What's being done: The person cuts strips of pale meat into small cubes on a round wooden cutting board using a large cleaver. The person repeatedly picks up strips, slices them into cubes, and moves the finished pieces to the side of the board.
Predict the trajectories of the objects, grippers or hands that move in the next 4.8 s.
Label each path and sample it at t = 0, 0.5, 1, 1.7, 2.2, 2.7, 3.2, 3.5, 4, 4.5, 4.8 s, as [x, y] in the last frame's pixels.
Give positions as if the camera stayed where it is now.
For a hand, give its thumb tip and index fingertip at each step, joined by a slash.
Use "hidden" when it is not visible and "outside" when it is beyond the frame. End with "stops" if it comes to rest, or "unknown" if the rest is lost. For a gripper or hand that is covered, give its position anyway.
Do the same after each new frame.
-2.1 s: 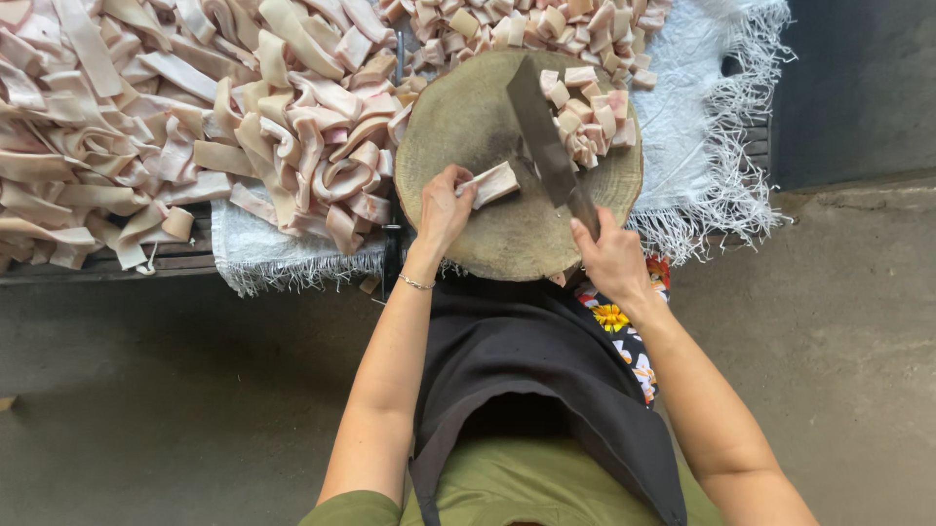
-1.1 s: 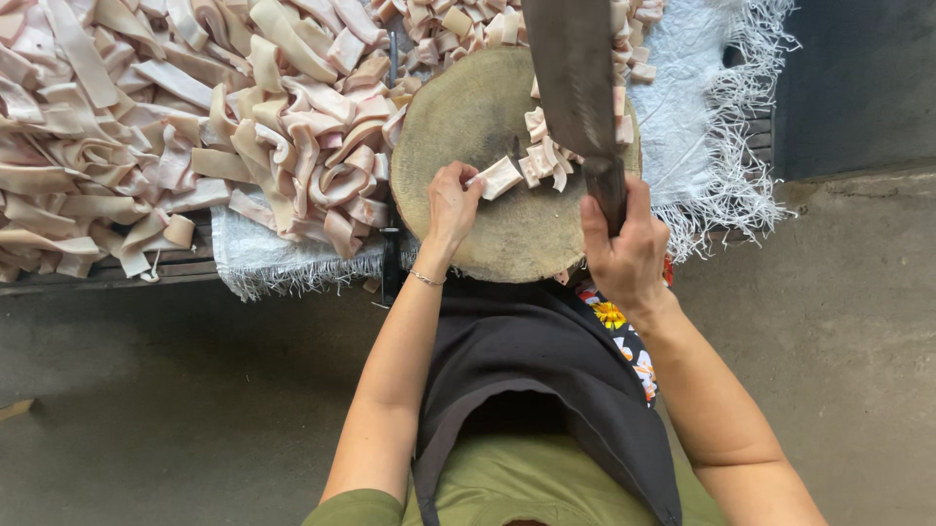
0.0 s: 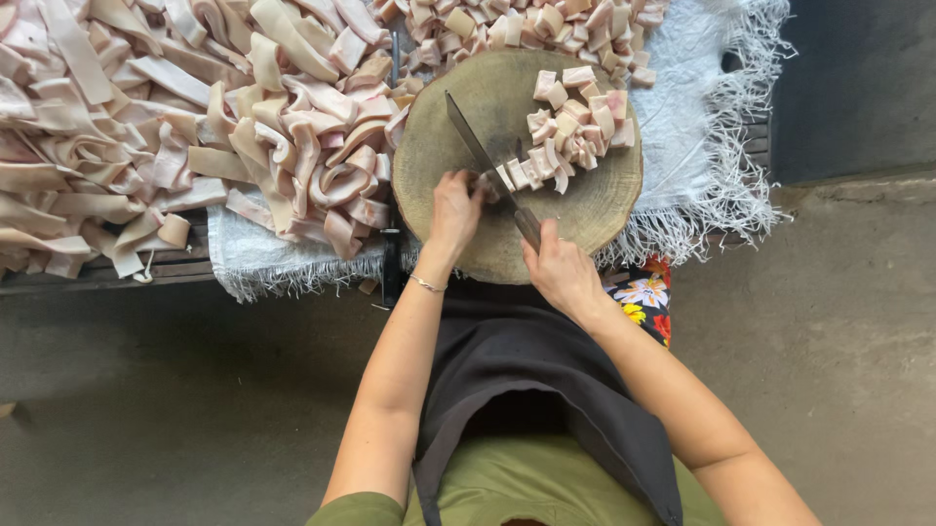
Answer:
large cleaver: [490, 168] [509, 131] [518, 192] [553, 132] [542, 140] [520, 153] [585, 85] [518, 158] [587, 90] [533, 152] [559, 98]
pale meat strip: hidden hidden hidden [367, 132] [486, 180] [489, 183] [489, 179] [484, 185] [492, 178] stops
heap of meat cubes: [576, 126] [576, 126] [576, 126] [599, 116] [581, 123] stops
left hand: [483, 180]/[474, 173] [481, 177]/[474, 168] [350, 142]/[345, 120] [370, 131]/[373, 153] [459, 191]/[453, 186] [461, 192]/[453, 185] [464, 188]/[457, 179] [462, 190]/[456, 182] [472, 186]/[466, 176] [470, 187]/[466, 178] [480, 184]/[472, 174]
right hand: [525, 242]/[546, 228] [543, 209]/[558, 198] [570, 253]/[581, 234] [575, 210]/[592, 201] [569, 215]/[585, 199] [549, 225]/[569, 208] [590, 199]/[611, 179] [547, 229]/[566, 216] [583, 205]/[604, 194] [567, 226]/[578, 222] [572, 209]/[595, 189]

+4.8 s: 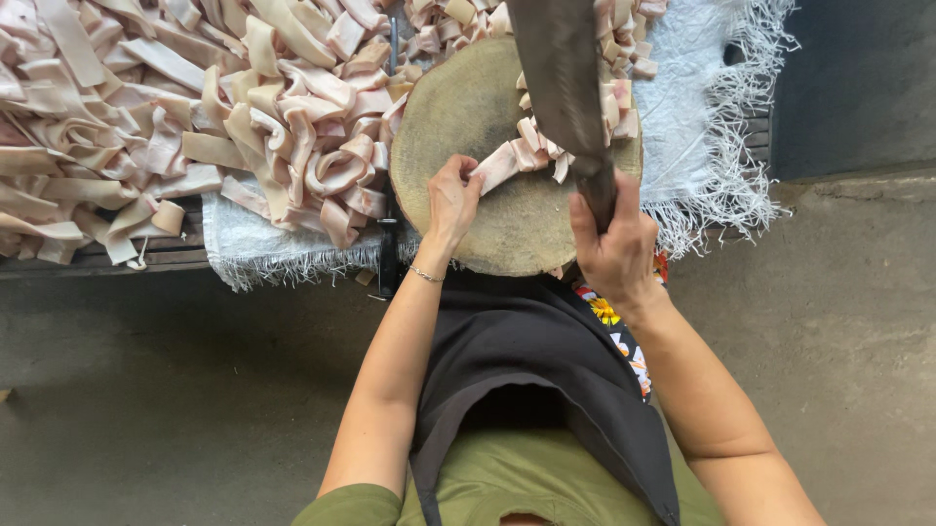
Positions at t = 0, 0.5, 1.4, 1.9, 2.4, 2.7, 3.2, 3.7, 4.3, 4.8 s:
large cleaver: [565, 85] [513, 143] [523, 113] [507, 204] [554, 130] [558, 129] [555, 116] [512, 126] [506, 138] [579, 73]
long pale meat strip: hidden hidden hidden [352, 145] [441, 170] [482, 168] [467, 173] [460, 175] [465, 177] [479, 171]
heap of meat cubes: [603, 111] [603, 111] [603, 111] [603, 111] [593, 102] [581, 104] stops
left hand: [480, 174]/[473, 163] [480, 173]/[478, 167] [480, 178]/[477, 166] [365, 148]/[351, 151] [498, 159]/[487, 131] [432, 162]/[421, 142] [424, 197]/[416, 186] [418, 195]/[415, 185] [426, 192]/[427, 180] [445, 184]/[444, 170]
right hand: [576, 201]/[600, 180] [552, 224]/[565, 209] [552, 210]/[562, 203] [565, 265]/[576, 246] [584, 213]/[604, 199] [586, 211]/[607, 197] [581, 204]/[598, 193] [546, 206]/[566, 193] [539, 210]/[560, 194] [593, 177]/[608, 167]

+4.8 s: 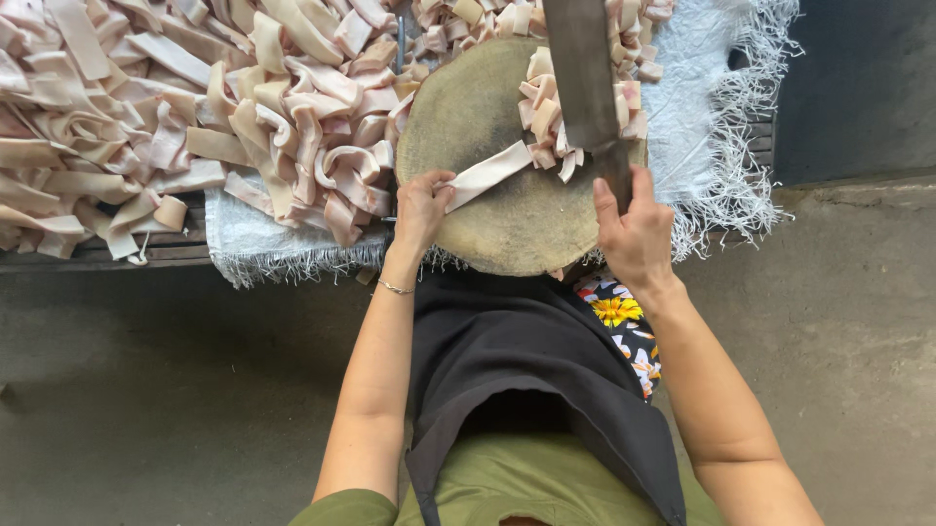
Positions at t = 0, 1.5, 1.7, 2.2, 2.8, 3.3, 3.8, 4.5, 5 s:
large cleaver: [586, 80] [555, 87] [549, 85] [531, 133] [512, 147] [490, 125] [541, 136] [661, 99] outside
heap of meat cubes: [556, 114] [556, 114] [556, 114] [556, 114] [556, 114] [556, 114] [556, 114] outside outside
left hand: [450, 188]/[449, 174] [465, 170]/[461, 159] [469, 173]/[465, 168] [472, 171]/[468, 164] [471, 171]/[471, 165] [476, 173]/[472, 171] [470, 166]/[467, 157] [607, 133]/[605, 72] outside
right hand: [599, 182]/[613, 173] [579, 192]/[594, 179] [560, 201]/[581, 185] [566, 218]/[582, 204] [552, 221]/[568, 215] [529, 230]/[552, 209] [567, 227]/[574, 227] [631, 185]/[654, 177] [633, 33]/[640, 42]

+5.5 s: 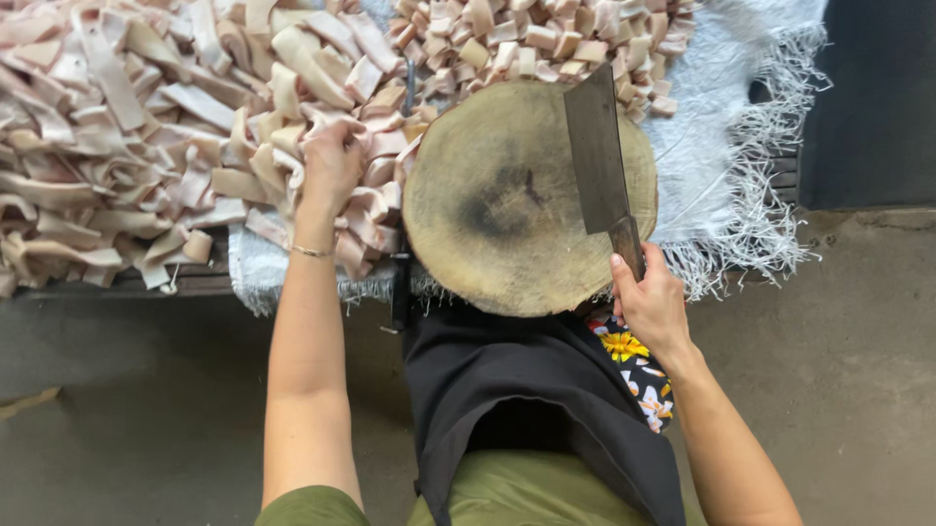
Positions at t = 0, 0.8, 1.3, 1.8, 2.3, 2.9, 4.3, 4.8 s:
large cleaver: [600, 161] [605, 184] [581, 186] [556, 161] [601, 134] [562, 160] [527, 167] [500, 203]
pale meat strip: [351, 137] [371, 153] [529, 204] [527, 206] [522, 203] [519, 204] [508, 205] hidden
left hand: [360, 140]/[361, 125] [365, 146]/[366, 156] [491, 211]/[486, 205] [488, 213]/[482, 206] [494, 208]/[489, 202] [495, 206]/[493, 199] [497, 204]/[495, 194] [369, 209]/[368, 178]
right hand: [614, 258]/[624, 247] [610, 274]/[626, 261] [597, 269]/[617, 252] [573, 258]/[593, 243] [606, 237]/[626, 221] [583, 250]/[599, 236] [555, 249]/[572, 240] [543, 279]/[559, 261]

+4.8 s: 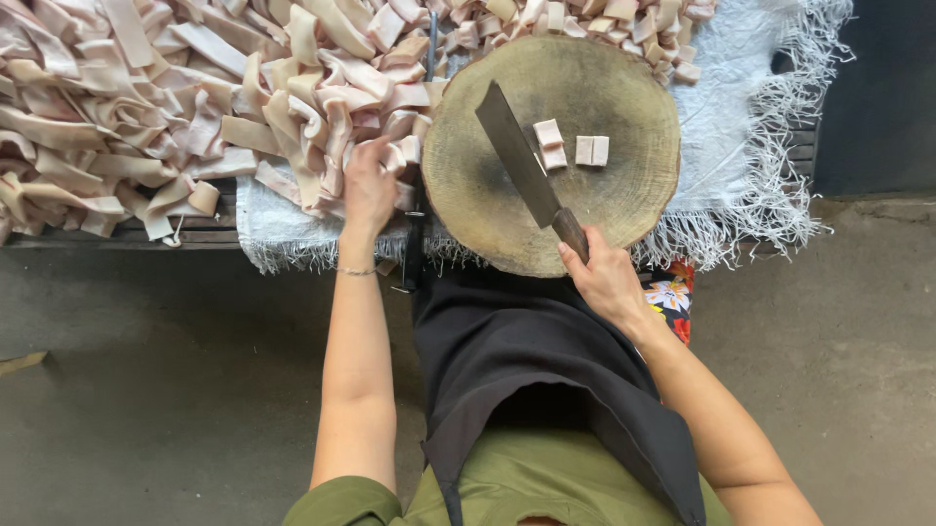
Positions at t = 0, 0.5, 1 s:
large cleaver: [522, 164] [605, 132] [612, 133]
few meat cubes: [570, 148] [625, 129] [590, 122]
pale meat strip: [395, 152] [378, 136] [414, 83]
left hand: [384, 169]/[384, 136] [381, 143]/[370, 140] [393, 104]/[393, 85]
right hand: [564, 243]/[579, 227] [616, 219]/[635, 207] [616, 220]/[636, 210]

